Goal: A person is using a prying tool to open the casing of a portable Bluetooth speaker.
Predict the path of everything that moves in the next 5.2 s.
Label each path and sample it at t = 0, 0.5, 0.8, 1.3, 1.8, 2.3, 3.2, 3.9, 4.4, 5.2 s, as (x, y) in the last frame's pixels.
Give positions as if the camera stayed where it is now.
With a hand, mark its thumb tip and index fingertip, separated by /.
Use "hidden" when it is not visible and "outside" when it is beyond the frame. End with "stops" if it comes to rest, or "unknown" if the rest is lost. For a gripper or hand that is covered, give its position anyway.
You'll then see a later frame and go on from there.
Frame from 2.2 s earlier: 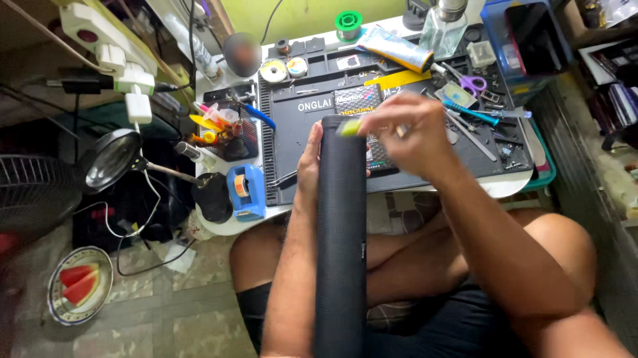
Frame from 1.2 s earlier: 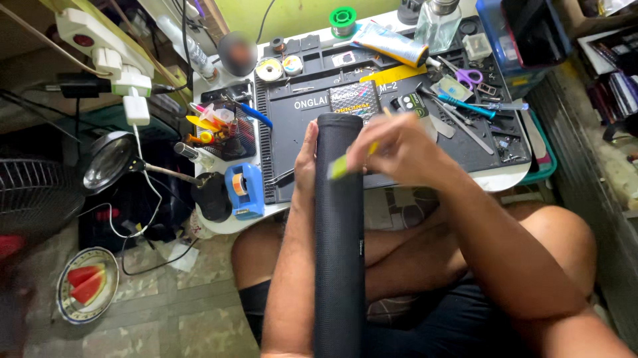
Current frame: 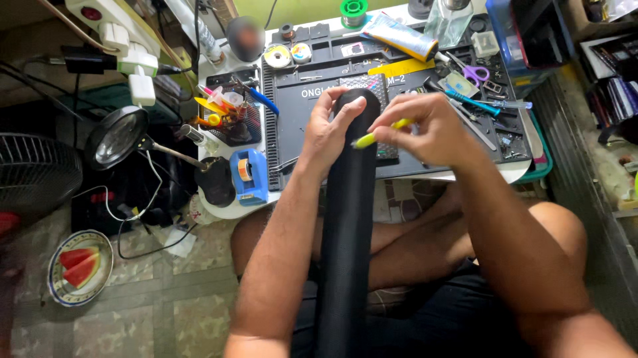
long black Bluetooth speaker: (347, 225) (344, 233) (345, 232) (347, 229) (345, 230) (348, 232) (349, 232) (356, 230) (353, 230) (373, 234)
yellow-green toothbrush: (384, 132) (389, 116) (385, 126) (385, 136) (388, 124) (380, 125) (353, 128) (404, 105) (401, 100) (395, 94)
left hand: (358, 100)/(349, 90) (337, 114)/(344, 107) (342, 107)/(347, 102) (348, 116)/(355, 105) (359, 149)/(362, 100) (314, 119)/(361, 98) (317, 124)/(335, 94) (343, 127)/(356, 98) (349, 122)/(356, 96) (353, 119)/(363, 104)
right hand: (373, 135)/(371, 132) (380, 112)/(380, 113) (372, 123)/(372, 125) (375, 134)/(375, 134) (379, 121)/(382, 122) (370, 118)/(372, 119) (355, 125)/(354, 131) (373, 126)/(391, 122) (380, 92)/(381, 103) (385, 96)/(384, 99)

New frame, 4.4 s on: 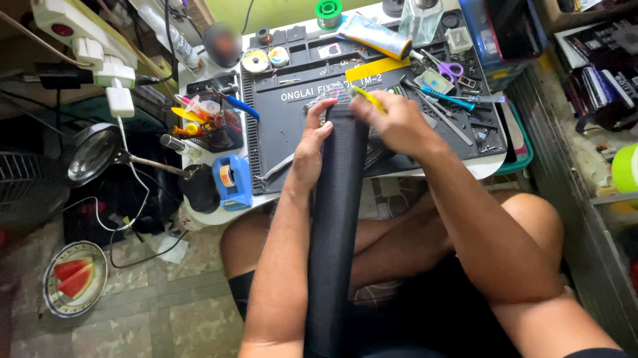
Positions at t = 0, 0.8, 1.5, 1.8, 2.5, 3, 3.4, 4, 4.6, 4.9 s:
long black Bluetooth speaker: (334, 231) (354, 233) (347, 227) (346, 228) (344, 225) (345, 224) (345, 223) (343, 224) stops
yellow-green toothbrush: (374, 101) (369, 95) (356, 109) (347, 108) (345, 92) (361, 72) (365, 72) (351, 129) (368, 93) (378, 93)
left hand: (327, 125)/(332, 98) (331, 121)/(341, 105) (308, 111)/(347, 104) (304, 110)/(345, 101) (296, 113)/(315, 100) (289, 113)/(317, 105) (298, 114)/(320, 103) (307, 113)/(337, 102) (312, 108)/(329, 104) (311, 108)/(324, 104)
right hand: (351, 95)/(356, 104) (359, 98)/(359, 101) (360, 100)/(347, 92) (342, 108)/(347, 105) (336, 91)/(343, 91) (355, 77)/(343, 78) (353, 67)/(353, 63) (338, 128)/(343, 130) (370, 91)/(361, 91) (370, 89)/(373, 90)

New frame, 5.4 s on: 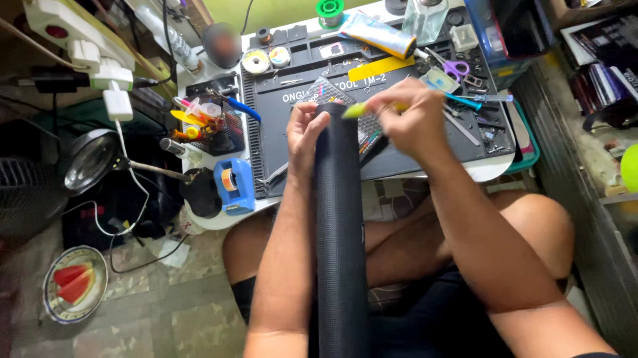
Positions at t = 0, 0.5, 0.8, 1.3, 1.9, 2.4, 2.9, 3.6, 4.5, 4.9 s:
long black Bluetooth speaker: (341, 231) (340, 233) (332, 232) (332, 232) (333, 234) (331, 236) (327, 234) (339, 225) (352, 230) (352, 230)
yellow-green toothbrush: (377, 108) (366, 121) (381, 105) (361, 129) (371, 130) (393, 105) (358, 146) (364, 117) (375, 103) (374, 118)
left hand: (331, 110)/(326, 103) (319, 114)/(315, 111) (316, 119)/(315, 112) (320, 122)/(317, 114) (317, 123)/(314, 114) (316, 122)/(314, 114) (303, 122)/(304, 112) (311, 116)/(318, 90) (323, 118)/(310, 109) (318, 117)/(325, 101)
right hand: (371, 104)/(370, 106) (362, 119)/(358, 123) (364, 128)/(371, 98) (361, 120)/(355, 132) (361, 130)/(361, 128) (387, 102)/(396, 112) (325, 174)/(344, 165) (318, 147)/(340, 137) (379, 108)/(371, 113) (375, 121)/(364, 116)

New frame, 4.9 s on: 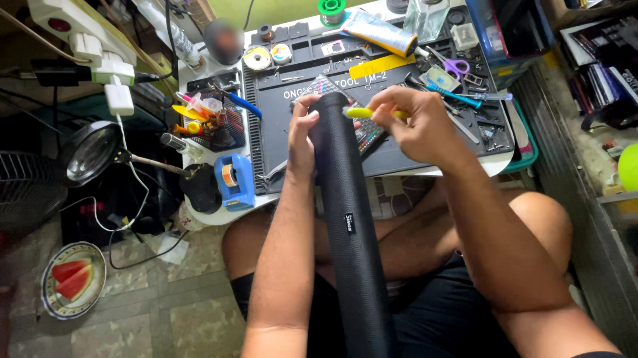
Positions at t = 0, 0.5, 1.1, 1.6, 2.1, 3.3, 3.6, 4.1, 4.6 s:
yellow-green toothbrush: (376, 113) (360, 132) (364, 107) (349, 134) (349, 100) (371, 125) (373, 141) (374, 126) (374, 128)
left hand: (319, 112)/(327, 96) (310, 104)/(315, 101) (299, 102)/(319, 101) (289, 104)/(325, 97) (294, 103)/(329, 98) (330, 109)/(330, 97) (315, 106)/(320, 103) (319, 109)/(324, 103) (325, 107)/(327, 100)
right hand: (376, 117)/(366, 111) (349, 135)/(346, 132) (363, 103)/(351, 106) (332, 146)/(334, 140) (325, 100)/(326, 101) (359, 124)/(363, 124) (358, 145)/(364, 142) (363, 125)/(367, 128) (364, 128)/(368, 130)

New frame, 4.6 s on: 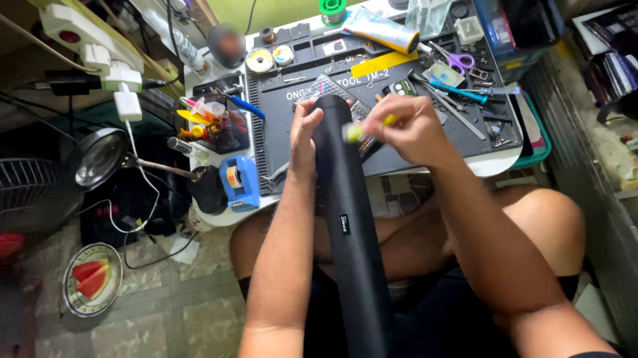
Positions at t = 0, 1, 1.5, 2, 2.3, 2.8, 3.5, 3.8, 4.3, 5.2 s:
yellow-green toothbrush: (373, 127) (364, 125) (365, 121) (359, 108) (359, 109) (359, 111) (361, 110) (365, 115) stops
left hand: (324, 108)/(326, 100) (342, 118)/(327, 102) (344, 119)/(327, 100) (340, 120)/(326, 106) (341, 121)/(326, 106) (340, 120)/(326, 105) (341, 114)/(330, 104) (334, 109)/(328, 102) stops
right hand: (364, 127)/(367, 129) (354, 112)/(356, 129) (356, 107)/(363, 128) (353, 100)/(364, 116) (350, 103)/(361, 118) stops

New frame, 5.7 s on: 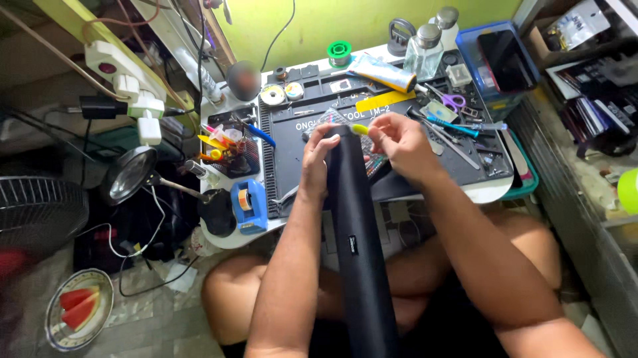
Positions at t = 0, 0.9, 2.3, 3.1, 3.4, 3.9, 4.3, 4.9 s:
yellow-green toothbrush: (371, 131) (375, 121) (378, 156) (362, 153) (364, 155) (371, 142) (363, 155) (367, 133)
left hand: (342, 139)/(344, 124) (319, 126)/(338, 126) (337, 144)/(330, 133) (332, 131)/(334, 127) (330, 131)/(331, 127) (341, 138)/(340, 122) (332, 140)/(333, 123) (334, 136)/(332, 123)
right hand: (367, 127)/(367, 129) (370, 118)/(374, 121) (372, 167)/(370, 172) (354, 153)/(357, 151) (357, 159)/(352, 144) (368, 146)/(359, 142) (358, 157)/(357, 149) (338, 163)/(354, 125)

